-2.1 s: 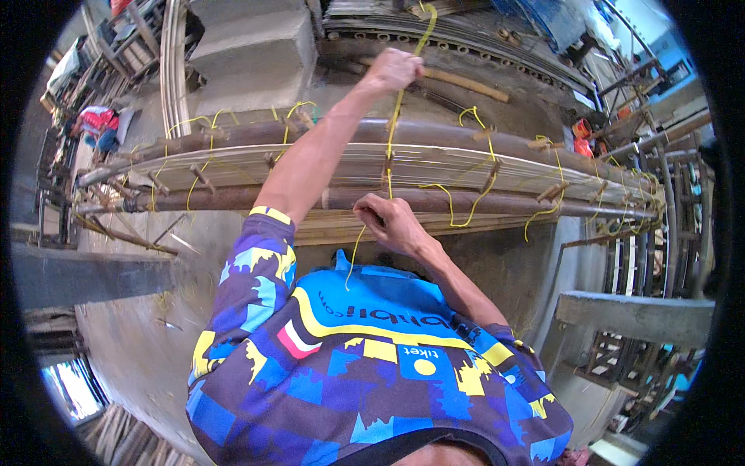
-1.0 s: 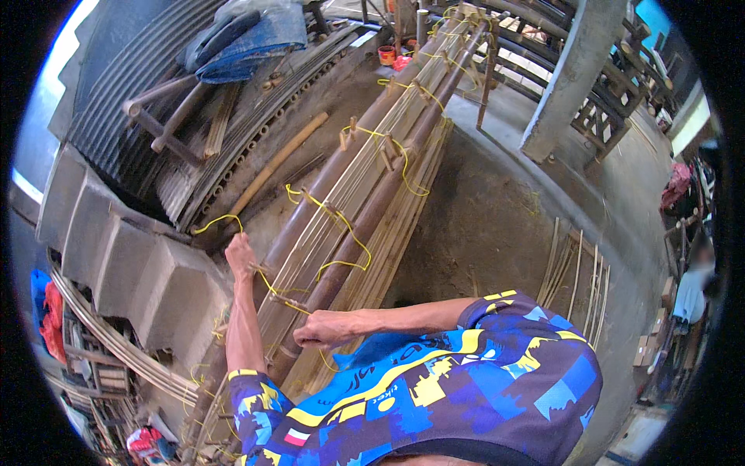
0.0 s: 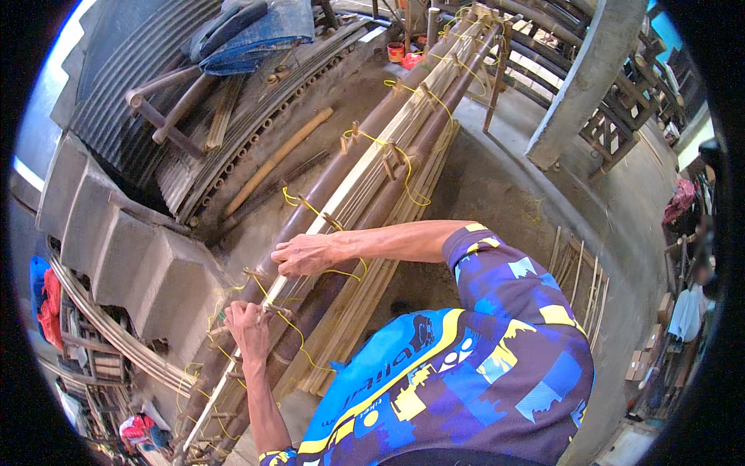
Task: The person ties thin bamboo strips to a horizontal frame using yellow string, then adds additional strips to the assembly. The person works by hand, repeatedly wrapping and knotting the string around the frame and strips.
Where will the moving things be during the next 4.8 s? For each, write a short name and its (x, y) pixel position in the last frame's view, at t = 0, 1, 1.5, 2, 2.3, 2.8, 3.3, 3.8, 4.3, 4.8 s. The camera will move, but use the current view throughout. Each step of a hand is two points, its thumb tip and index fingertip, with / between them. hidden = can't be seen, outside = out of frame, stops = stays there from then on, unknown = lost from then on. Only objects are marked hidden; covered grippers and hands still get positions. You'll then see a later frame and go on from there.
long thin bamboo strip: (314, 231) (384, 142) (410, 125) (457, 69) (465, 51) (453, 64) (464, 48) hidden hidden hidden
yellow string: hidden hidden hidden (505, 5) (505, 5) (505, 5) (497, 19) (489, 3) (492, 25) (503, 22)
yellow string: hidden hidden (455, 69) (455, 69) (460, 55) (465, 34) (479, 19) (479, 19) (479, 19) (463, 34)
left hand: (266, 312)/(255, 311) (260, 321)/(253, 323) (376, 66)/(369, 66) (459, 61)/(452, 61) (474, 43)/(468, 41) (464, 50)/(463, 51) (478, 30)/(471, 25) (475, 34)/(471, 30) (476, 36)/(471, 32) (466, 51)/(463, 49)
right hand: (292, 276)/(290, 274) (426, 95)/(424, 93) (412, 114)/(411, 113) (488, 33)/(484, 36) (492, 40)/(495, 44) (489, 36)/(493, 43) (497, 35)/(499, 38) outside (500, 44)/(502, 46) (455, 30)/(450, 28)

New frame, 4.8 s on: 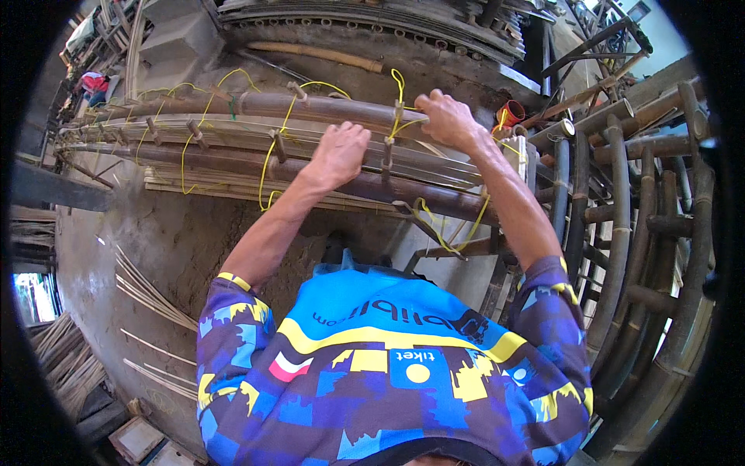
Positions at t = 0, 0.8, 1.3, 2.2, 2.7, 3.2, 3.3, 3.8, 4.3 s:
yellow string: (279, 134) (279, 134) (279, 134) (299, 127) (268, 129) (264, 141) (258, 136) (337, 132) (278, 126)
left hand: (356, 148)/(359, 141) (378, 141)/(376, 138) (372, 140)/(367, 127) (285, 126)/(289, 112) (303, 125)/(301, 123) (299, 128)/(298, 123) (300, 129)/(298, 125) (299, 127)/(298, 124) (305, 128)/(303, 123)
right hand: (424, 118)/(430, 108) (458, 33)/(465, 59) (441, 27)/(443, 49) (321, 93)/(327, 81) (306, 11)/(300, 28) (238, 164)/(248, 183) (275, 69)/(274, 97) (332, 61)/(345, 71) (302, 101)/(296, 125)

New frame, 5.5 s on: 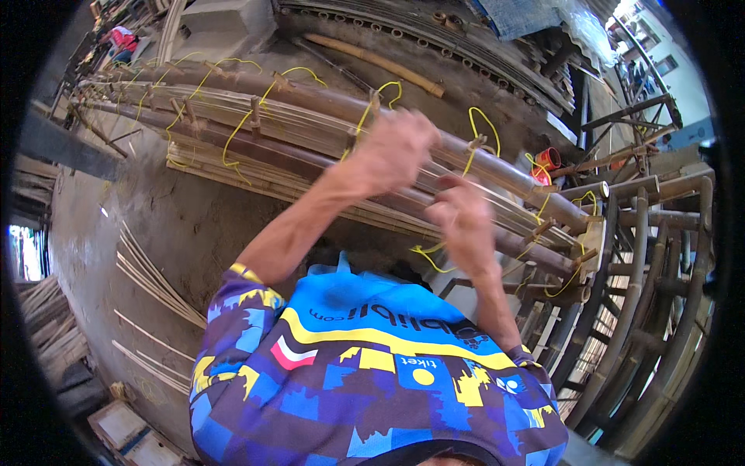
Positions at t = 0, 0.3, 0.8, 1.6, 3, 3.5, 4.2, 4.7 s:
yellow string: (359, 126) (354, 129) (370, 112) (332, 129) (332, 129) hidden hidden hidden
yellow string: (256, 107) (256, 107) (256, 107) (261, 107) (259, 125) (250, 91) (253, 120) (253, 120)
yellow string: (186, 103) (186, 103) (186, 103) (186, 103) (186, 103) (181, 94) (176, 85) (204, 76)
left hand: (422, 155)/(429, 140) (358, 144)/(356, 125) (368, 132)/(367, 122) (263, 99)/(266, 90) (311, 71)/(310, 76) (281, 48)/(286, 50) (183, 98)/(183, 89) (177, 90)/(174, 82)
right hand: (431, 204)/(444, 203) (348, 168)/(353, 185) (420, 46)/(419, 79) (257, 141)/(273, 158) (223, 185)/(236, 194) (177, 181)/(189, 178) (152, 86)/(153, 97) (205, 22)/(194, 36)

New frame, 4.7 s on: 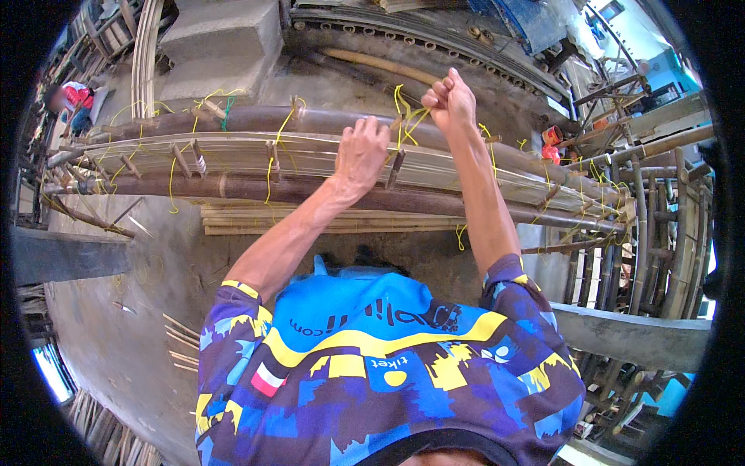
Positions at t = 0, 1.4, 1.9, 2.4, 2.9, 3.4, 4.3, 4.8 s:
yellow string: (404, 128) (506, 185) (521, 183) (502, 158) (481, 172) (424, 165) stops
yellow string: (275, 146) (275, 146) (275, 146) (275, 146) (275, 146) (275, 146) (335, 140) (316, 149)
yellow string: (175, 169) (175, 169) (175, 169) (175, 169) (175, 169) (175, 169) (175, 169) (209, 142)
left hand: (379, 148)/(380, 138) (369, 159)/(367, 147) (471, 173)/(479, 158) (457, 177)/(458, 156) (448, 168)/(447, 156) (281, 132)/(277, 113) (317, 144)/(318, 134) (231, 140)/(226, 132)
right hand: (453, 64)/(449, 82) (428, 219)/(438, 218) (531, 189)/(517, 191) (530, 105)/(527, 121) (442, 219)/(451, 220) (344, 242)/(355, 230) (284, 200)/(309, 204) (222, 175)/(234, 190)

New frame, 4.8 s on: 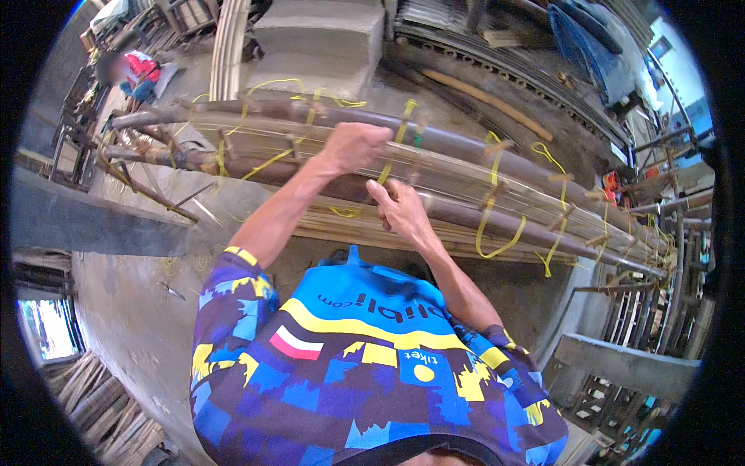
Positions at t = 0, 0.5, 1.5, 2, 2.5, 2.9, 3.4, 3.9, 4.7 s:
yellow string: (392, 154) (386, 129) (397, 157) (384, 156) stops
yellow string: (297, 140) (297, 140) (297, 140) (300, 139) (305, 89) (271, 81) (318, 148) (322, 155) (322, 155)
yellow string: (223, 146) (223, 146) (223, 146) (223, 146) (223, 146) (223, 146) (223, 146) (212, 147) (247, 111)
left hand: (380, 151)/(377, 142) (412, 153)/(405, 151) (434, 110)/(420, 113) (323, 147)/(327, 140) (333, 134)/(329, 135) (323, 122)/(320, 129) (368, 94)/(361, 97) (272, 133)/(275, 129) (268, 112)/(270, 117)
right hand: (385, 187)/(389, 203) (394, 71)/(396, 90) (356, 218)/(349, 200) (309, 174)/(315, 189) (316, 41)/(336, 43) (293, 99)/(298, 111) (267, 195)/(276, 195) (237, 121)/(238, 137) (224, 168)/(221, 164)

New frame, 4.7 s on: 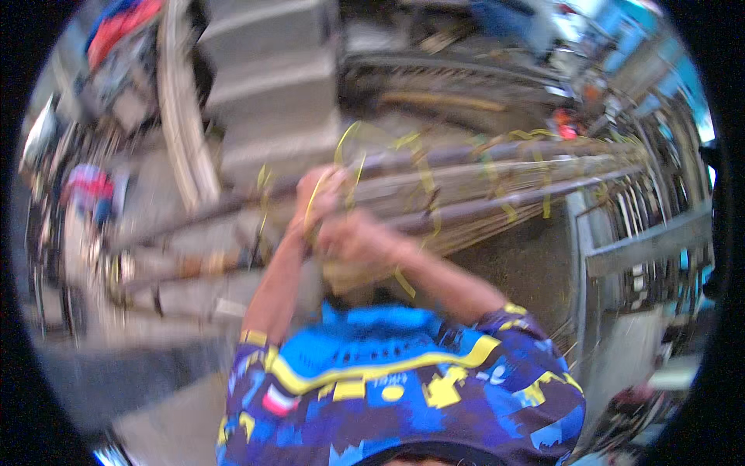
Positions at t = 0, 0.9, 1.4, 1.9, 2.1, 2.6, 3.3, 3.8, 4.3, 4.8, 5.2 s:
yellow string: (332, 175) (356, 219) (356, 219) (356, 219) (356, 219) (356, 219) (356, 219) (356, 219) (356, 219) hidden hidden
yellow string: (263, 204) (278, 228) (247, 229) (264, 196) (273, 198) (267, 225) (273, 216) (274, 233) (274, 233) hidden hidden
left hand: (347, 171)/(345, 176) (256, 203)/(258, 198) (280, 211)/(284, 207) (277, 199)/(281, 206) (275, 198)/(281, 201) (262, 207)/(266, 211) (274, 181)/(270, 177) (360, 287)/(373, 275) (399, 327)/(403, 314) (377, 226)/(375, 220) (366, 217)/(366, 204)
right hand: (334, 241)/(325, 239) (287, 247)/(299, 247) (225, 163)/(246, 186) (226, 118)/(234, 120) (267, 165)/(283, 170) (265, 281)/(267, 279) (280, 259)/(279, 263) (458, 304)/(450, 307) (413, 356)/(409, 355) (398, 291)/(399, 292) (390, 259)/(392, 259)

